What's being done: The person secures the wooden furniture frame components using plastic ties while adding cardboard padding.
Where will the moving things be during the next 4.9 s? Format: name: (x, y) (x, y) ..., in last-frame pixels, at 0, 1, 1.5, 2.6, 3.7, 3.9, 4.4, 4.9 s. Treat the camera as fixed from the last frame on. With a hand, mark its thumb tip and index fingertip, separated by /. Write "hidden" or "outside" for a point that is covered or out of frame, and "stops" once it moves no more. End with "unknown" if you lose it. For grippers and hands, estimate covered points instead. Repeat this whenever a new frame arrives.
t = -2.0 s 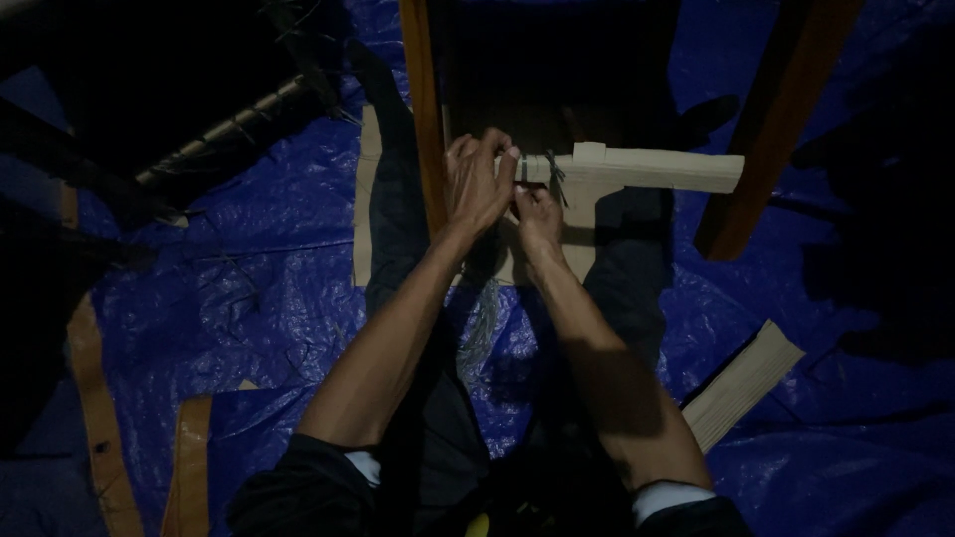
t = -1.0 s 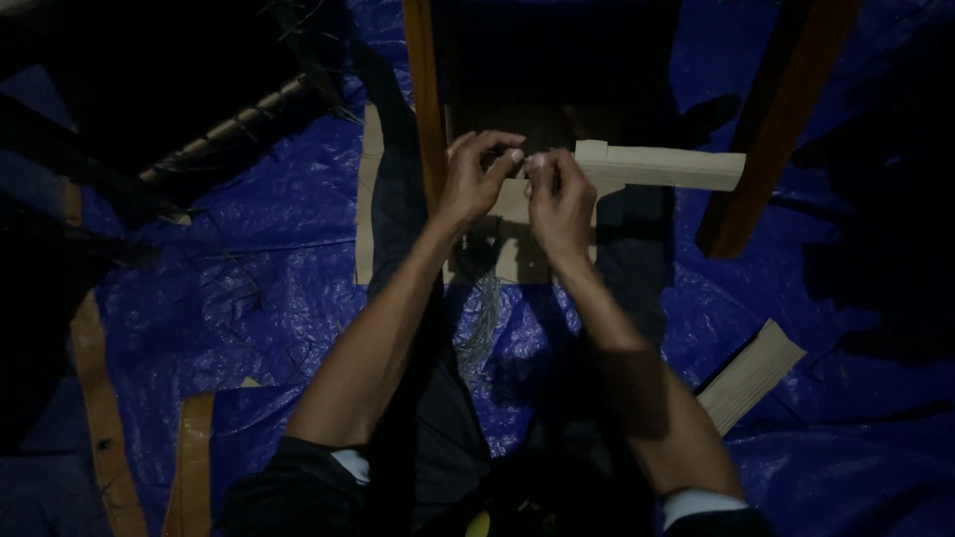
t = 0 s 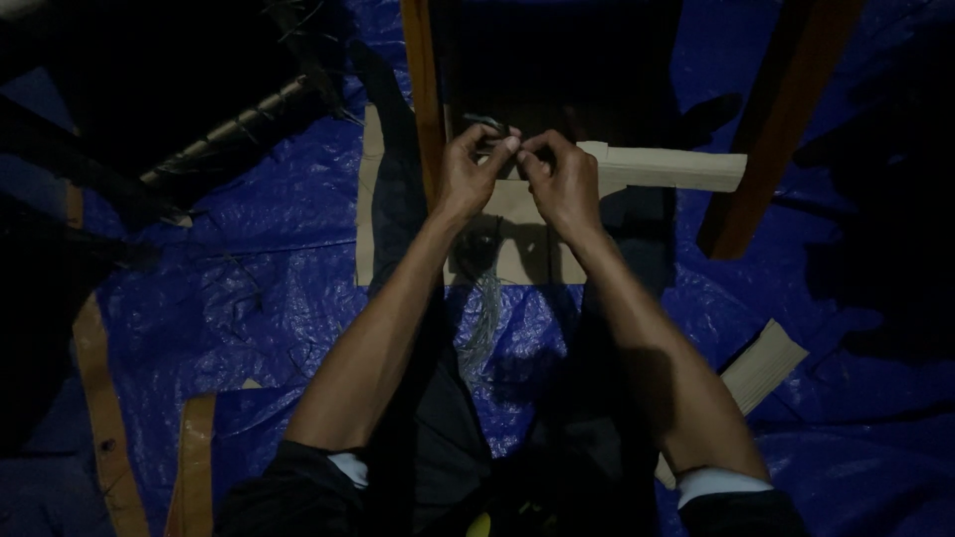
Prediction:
grey plastic tie strand: (512, 142) (522, 161) (516, 168) (523, 171) (526, 154) (521, 162) (517, 156) (515, 156)
left hand: (515, 142)/(517, 140) (500, 163)/(496, 166) (513, 168)/(522, 125) (522, 157)/(518, 151) (524, 125)/(522, 123) (513, 110)/(512, 111) (510, 113)/(510, 111) (514, 118)/(514, 117)
right hand: (523, 153)/(526, 151) (528, 147)/(521, 160) (521, 160)/(518, 158) (531, 156)/(538, 139) (536, 162)/(542, 163) (524, 194)/(531, 195) (521, 160)/(531, 150) (517, 152)/(522, 153)

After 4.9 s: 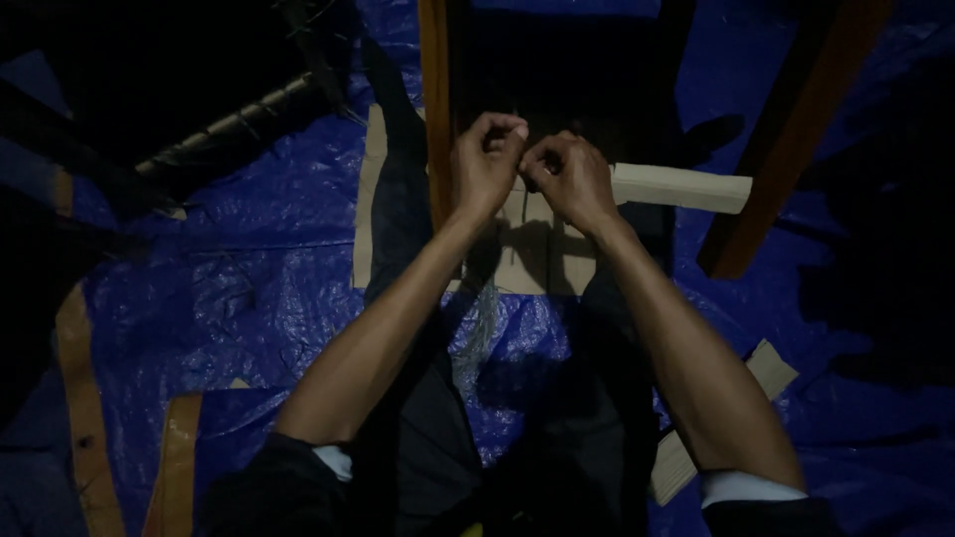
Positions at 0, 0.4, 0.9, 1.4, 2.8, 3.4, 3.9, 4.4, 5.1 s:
left hand: (525, 130)/(525, 129) (524, 207)/(516, 199) (512, 208)/(509, 220) (528, 143)/(522, 138) (523, 174)/(511, 147) (521, 168)/(516, 148) (524, 167)/(521, 164) (519, 170)/(512, 167) (515, 188)/(506, 183)
right hand: (525, 163)/(530, 165) (527, 157)/(529, 159) (538, 150)/(543, 153) (532, 164)/(530, 164) (528, 170)/(533, 163) (532, 161)/(541, 158) (530, 162)/(539, 158) (541, 148)/(541, 147) (546, 139)/(552, 140)

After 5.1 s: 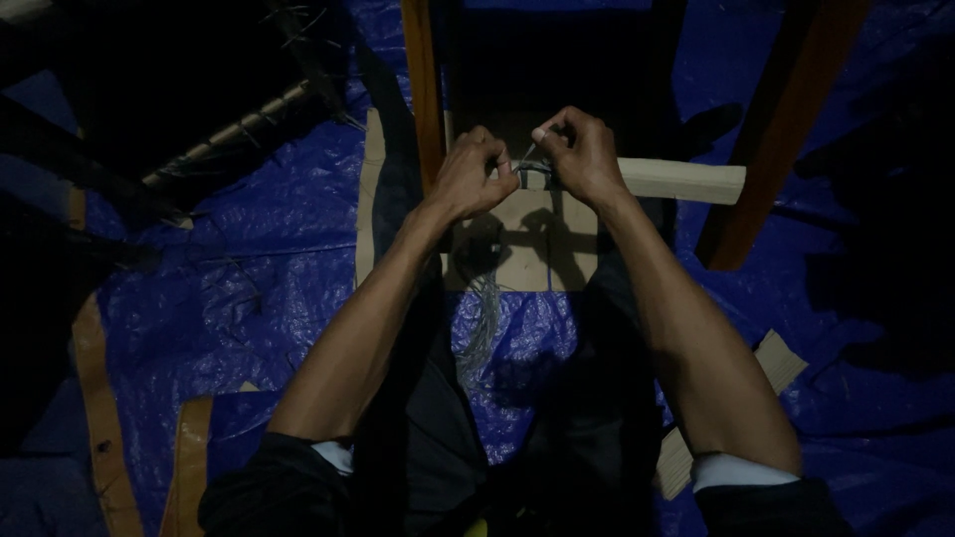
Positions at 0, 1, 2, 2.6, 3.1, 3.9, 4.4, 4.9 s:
grey plastic tie strand: hidden hidden hidden hidden hidden hidden (502, 315) (559, 268)
left hand: (509, 182)/(500, 177) (504, 185)/(492, 181) (531, 183)/(523, 156) (508, 210)/(501, 185) (504, 327)/(500, 306) (486, 305)/(483, 299) (499, 307)/(490, 296) (487, 324)/(484, 314)
right hand: (537, 131)/(544, 132) (540, 126)/(552, 132) (555, 109)/(560, 111) (562, 111)/(569, 97) (576, 220)/(601, 187) (522, 306)/(523, 307) (513, 321)/(506, 324) (564, 279)/(546, 281)

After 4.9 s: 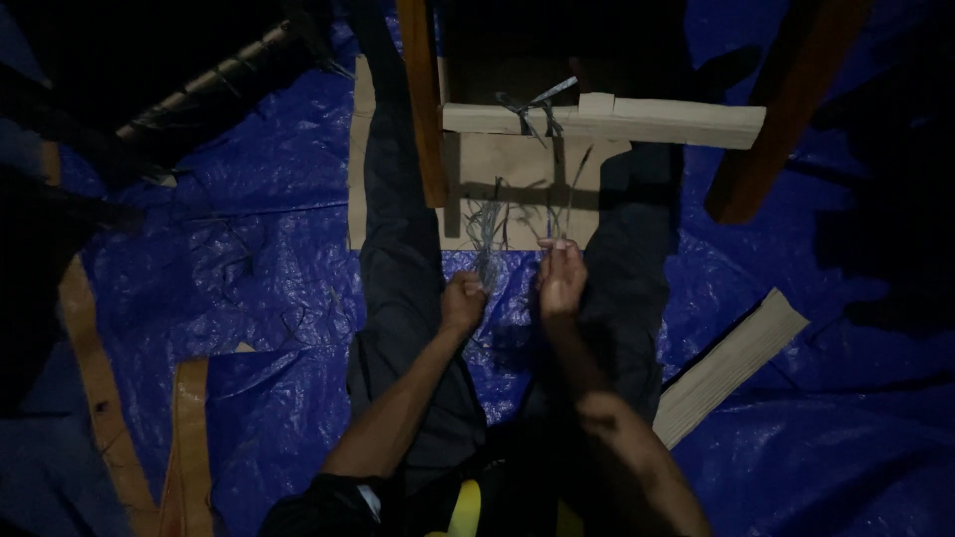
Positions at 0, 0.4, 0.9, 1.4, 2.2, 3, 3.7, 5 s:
grey plastic tie strand: (555, 231) (526, 251) (543, 226) (479, 153) (492, 108) (476, 141) (483, 112) (477, 144)
left hand: (482, 290)/(478, 280) (503, 246)/(521, 250) (483, 273)/(474, 258) (467, 141)/(469, 124) (485, 107)/(482, 114) (468, 128)/(468, 115) (477, 146)/(480, 122) (473, 152)/(473, 138)
right hand: (561, 243)/(543, 245) (533, 257)/(519, 259) (533, 242)/(530, 231) (482, 155)/(485, 168) (491, 153)/(490, 161) (488, 158)/(474, 167) (496, 38)/(484, 56) (484, 168)/(472, 173)

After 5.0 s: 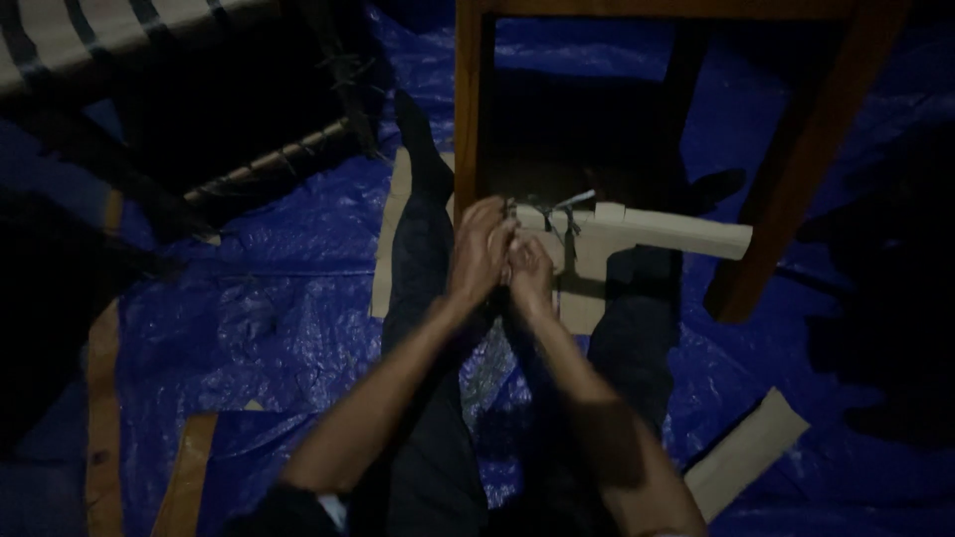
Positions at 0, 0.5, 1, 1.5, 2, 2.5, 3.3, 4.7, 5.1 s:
left hand: (510, 225)/(511, 213) (509, 234)/(509, 242) (501, 226)/(500, 230) (515, 259)/(518, 256) (522, 260)/(524, 261) (516, 266)/(515, 267) (507, 191)/(506, 193) (501, 223)/(497, 229) (504, 239)/(498, 244)
right hand: (514, 238)/(502, 242) (506, 261)/(503, 265) (524, 222)/(511, 206) (519, 184)/(524, 187) (539, 175)/(540, 184) (518, 196)/(520, 195) (512, 217)/(508, 206) (529, 197)/(527, 191) (521, 193)/(527, 192)

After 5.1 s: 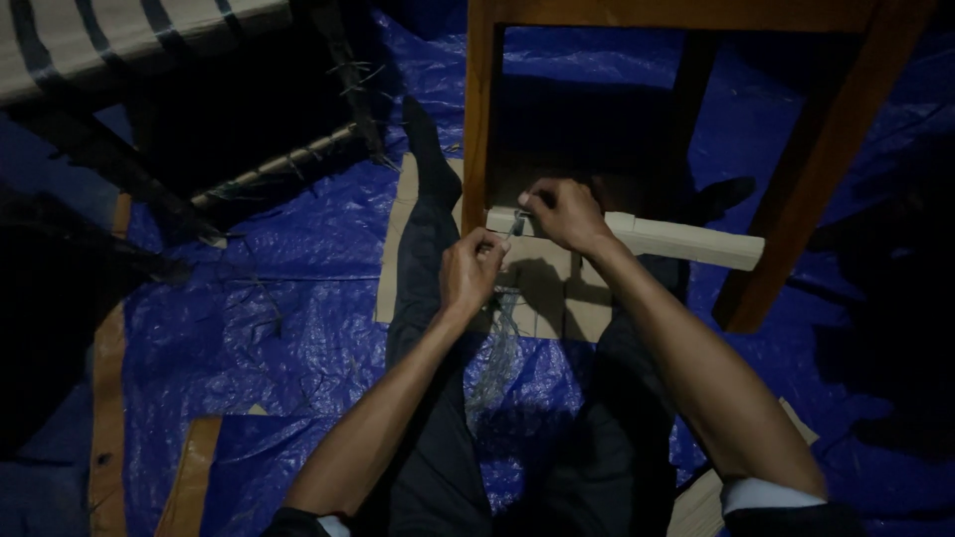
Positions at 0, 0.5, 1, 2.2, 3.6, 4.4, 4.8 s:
left hand: (506, 242)/(500, 248) (508, 253)/(503, 257) (514, 216)/(506, 197) (513, 205)/(509, 204) (512, 220)/(507, 203) (508, 222)/(502, 196) (512, 211)/(492, 198)
right hand: (523, 197)/(528, 197) (530, 189)/(535, 181) (524, 173)/(531, 177) (515, 207)/(518, 209) (512, 203)/(519, 218) (516, 219)/(525, 222) (519, 216)/(525, 213)

